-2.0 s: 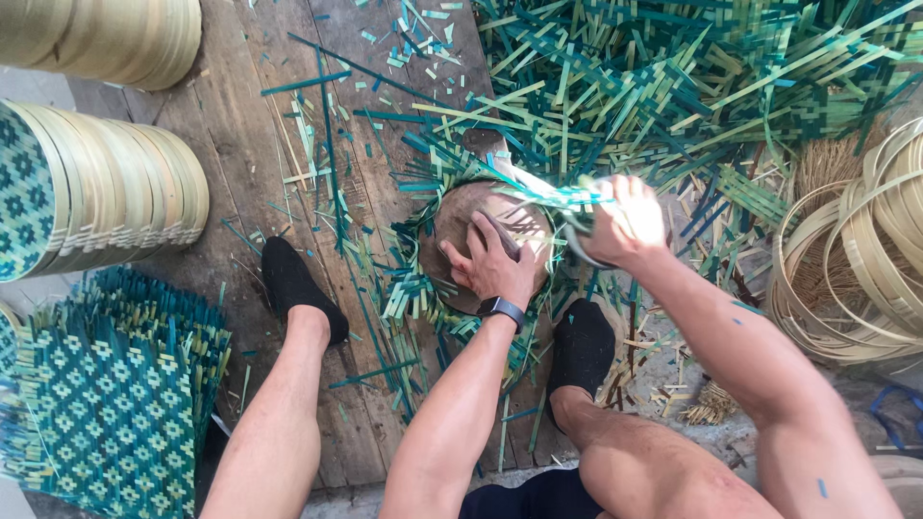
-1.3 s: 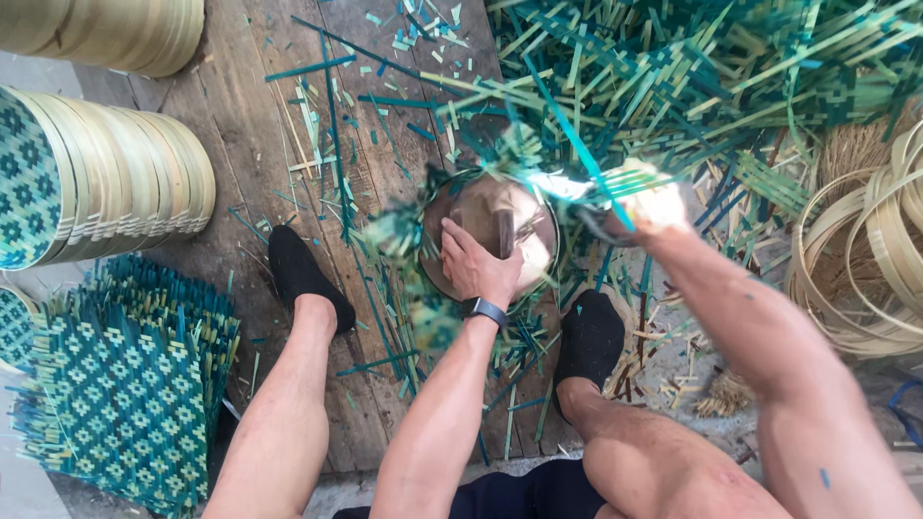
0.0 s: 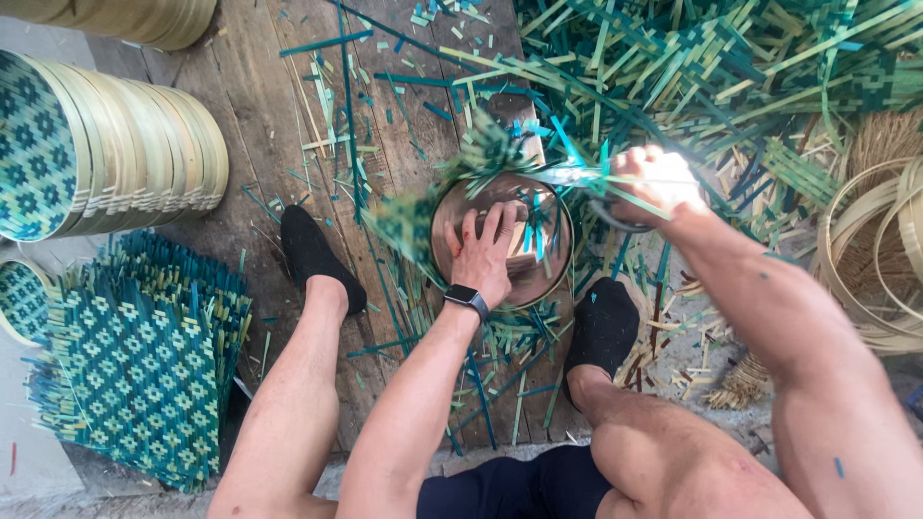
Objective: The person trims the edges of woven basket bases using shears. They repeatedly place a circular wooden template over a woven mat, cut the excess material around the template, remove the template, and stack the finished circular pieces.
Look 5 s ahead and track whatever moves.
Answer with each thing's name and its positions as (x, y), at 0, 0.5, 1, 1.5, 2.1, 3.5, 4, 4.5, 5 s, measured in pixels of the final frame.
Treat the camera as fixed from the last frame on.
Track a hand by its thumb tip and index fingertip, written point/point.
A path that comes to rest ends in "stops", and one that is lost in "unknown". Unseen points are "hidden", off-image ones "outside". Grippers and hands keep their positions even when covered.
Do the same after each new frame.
large metal shears: (591, 185) (599, 191) (609, 195) (601, 199) (577, 196) (572, 187) (714, 86) (653, 251) (634, 160)
green woven mat offcut: (483, 151) (455, 171) (477, 147) (520, 150) (557, 158) (541, 222) (637, 84) hidden hidden
left hand: (497, 275)/(510, 204) (514, 287)/(511, 223) (538, 247)/(481, 221) (542, 264)/(495, 222) (526, 282)/(510, 224) (496, 291)/(493, 222) (496, 294)/(497, 221) (526, 272)/(456, 226) (488, 187)/(476, 160)
right hand: (620, 194)/(625, 170) (625, 213)/(639, 191) (638, 209)/(637, 187) (621, 208)/(634, 179) (600, 202)/(600, 157) (607, 194)/(610, 168) (685, 95)/(695, 115) (649, 271)/(671, 260) (637, 209)/(663, 171)

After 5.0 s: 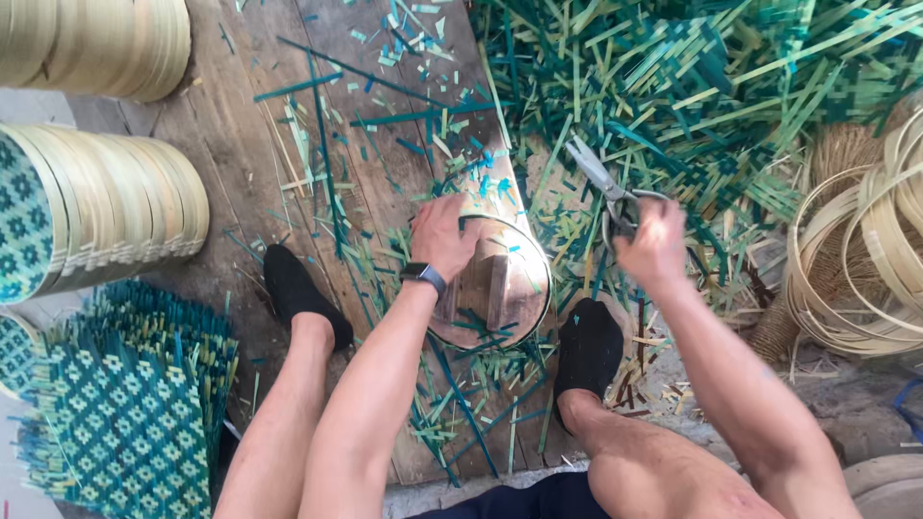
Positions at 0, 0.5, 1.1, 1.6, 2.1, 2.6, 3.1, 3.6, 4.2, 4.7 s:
large metal shears: (614, 195) (640, 189) stops
round wooden template: (485, 281) (506, 294) (493, 289) (495, 275) (493, 255) (473, 276) (503, 262) (553, 282) (611, 289) (503, 273)
round green woven tray with bamboo rim: (485, 283) (507, 292) (495, 287) (497, 271) (497, 252) (476, 269) (497, 238) (448, 246) (360, 44) outside
left hand: (474, 223)/(463, 197) (509, 220)/(514, 218) (435, 256)/(427, 252) (445, 297)/(452, 303) (487, 307)/(493, 307) (479, 319)/(474, 315) (478, 312)/(451, 273) (389, 276)/(389, 253) (406, 203)/(409, 198) (440, 257)/(442, 247)
right hand: (622, 239)/(645, 203) (559, 260)/(564, 261) (589, 242)/(593, 235) (559, 276)/(562, 262) (561, 262)/(567, 265) (502, 309)/(535, 211) (538, 224)/(502, 237) (592, 253)/(547, 264) (657, 259)/(625, 254) (583, 241)/(549, 248)

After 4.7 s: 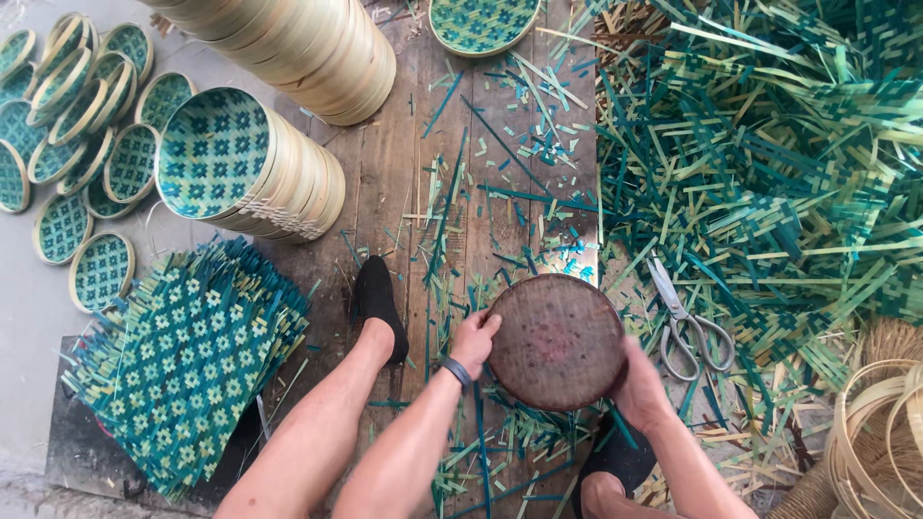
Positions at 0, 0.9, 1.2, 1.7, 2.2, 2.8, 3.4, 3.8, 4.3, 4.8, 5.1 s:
round wooden template: (555, 342) (529, 322) (529, 322) (529, 322) hidden hidden hidden hidden hidden hidden hidden
square green patterned woven mat: (187, 368) (197, 364) (173, 360) (284, 299) (540, 309) (535, 309) (554, 304) stops
thin bamboo hoop: hidden hidden hidden hidden hidden hidden outside outside (672, 365) (609, 327) (603, 336)
left hand: (498, 315)/(499, 309) (261, 405)/(224, 391) (244, 394)/(234, 393) (291, 372)/(292, 350) (496, 351)/(492, 334) (472, 320)/(455, 311) (459, 279)/(431, 267) (519, 276)/(512, 260) (555, 257)/(578, 264) (500, 277)/(523, 284) (497, 284)/(498, 308)
right hand: (632, 336)/(597, 337) (639, 339)/(660, 316) (622, 383)/(629, 370) (617, 367)/(622, 362) (613, 327)/(615, 316) (726, 338)/(735, 330) outside outside (840, 436)/(805, 416) (720, 276)/(696, 297) (681, 270)/(695, 300)

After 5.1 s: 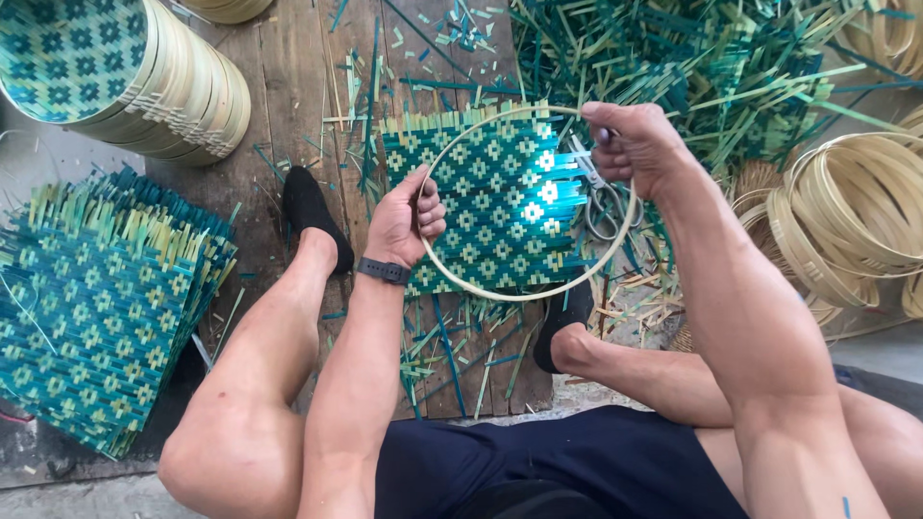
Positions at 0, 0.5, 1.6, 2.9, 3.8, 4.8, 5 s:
thin bamboo hoop: (526, 202) (496, 175) (470, 210) (472, 222) (472, 209) (466, 212) (464, 211)
left hand: (419, 164)/(425, 188) (387, 171)/(403, 188) (409, 220)/(400, 215) (412, 227)/(403, 229) (448, 148)/(445, 153) (452, 152)/(452, 155) (448, 150)/(454, 153)
right hand: (589, 106)/(604, 135) (582, 119)/(581, 139) (532, 195)/(536, 185) (530, 201)/(540, 194) (473, 274)/(447, 231) (476, 149)/(472, 134) (477, 152)/(473, 145)

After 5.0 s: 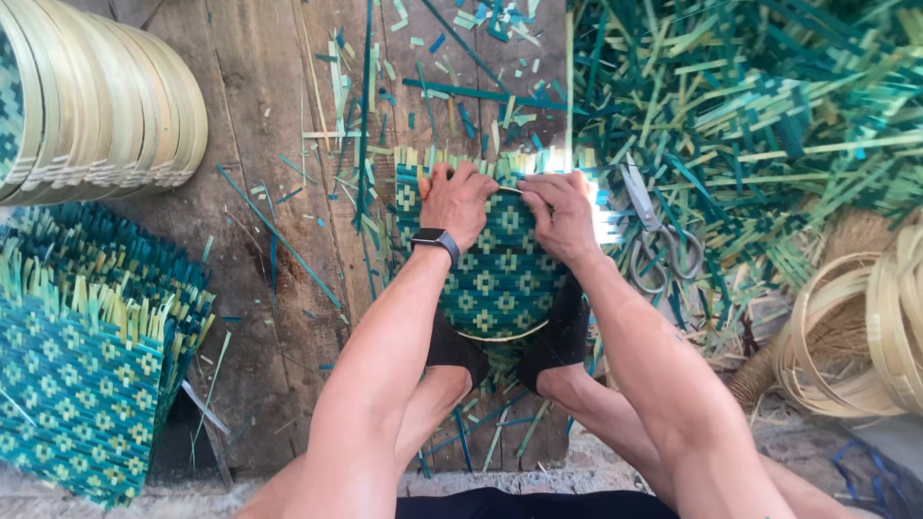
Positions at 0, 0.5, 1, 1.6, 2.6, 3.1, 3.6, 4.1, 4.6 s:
large metal shears: (650, 226) (650, 226) (650, 226) (659, 239) (627, 285) (629, 269) (622, 240) (675, 200) (670, 226)
right hand: (526, 202)/(520, 191) (526, 198)/(520, 187) (550, 191)/(539, 179) (651, 281)/(685, 254) (619, 307)/(633, 308) (622, 289)/(641, 291) (601, 247)/(623, 251) (671, 241)/(705, 211) (537, 206)/(552, 221)

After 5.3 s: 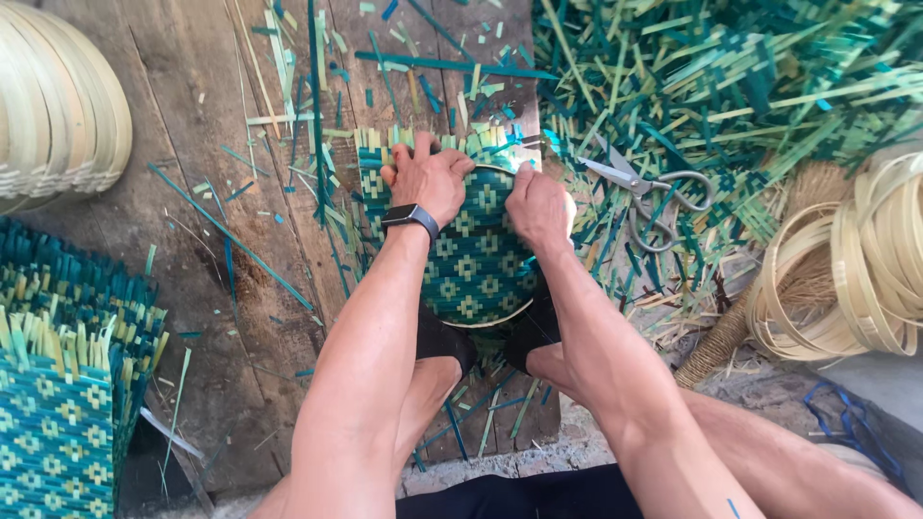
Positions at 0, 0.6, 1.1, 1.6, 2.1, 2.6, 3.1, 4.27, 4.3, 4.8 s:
square green patterned woven mat: (469, 238) (469, 238) (450, 245) (456, 246) (456, 244) (461, 237) (479, 236) (477, 257) (476, 255) (488, 247)
thin bamboo hoop: (479, 247) (479, 247) (459, 250) (463, 250) (463, 245) (461, 234) (479, 236) (480, 255) (480, 253) (492, 245)
left hand: (464, 167)/(467, 168) (466, 167)/(466, 169) (391, 221)/(381, 215) (383, 204)/(374, 210) (378, 219)/(373, 230) (380, 233)/(372, 233) (377, 263)/(366, 254) (367, 240)/(348, 234) (369, 240)/(346, 233) (375, 241)/(359, 228)
right hand: (523, 163)/(520, 188) (513, 161)/(533, 173) (410, 193)/(438, 176) (398, 186)/(422, 164) (377, 200)/(422, 190) (499, 205)/(509, 174) (704, 331)/(715, 308) (479, 289)/(539, 215) (462, 299)/(523, 220) (469, 284)/(501, 197)

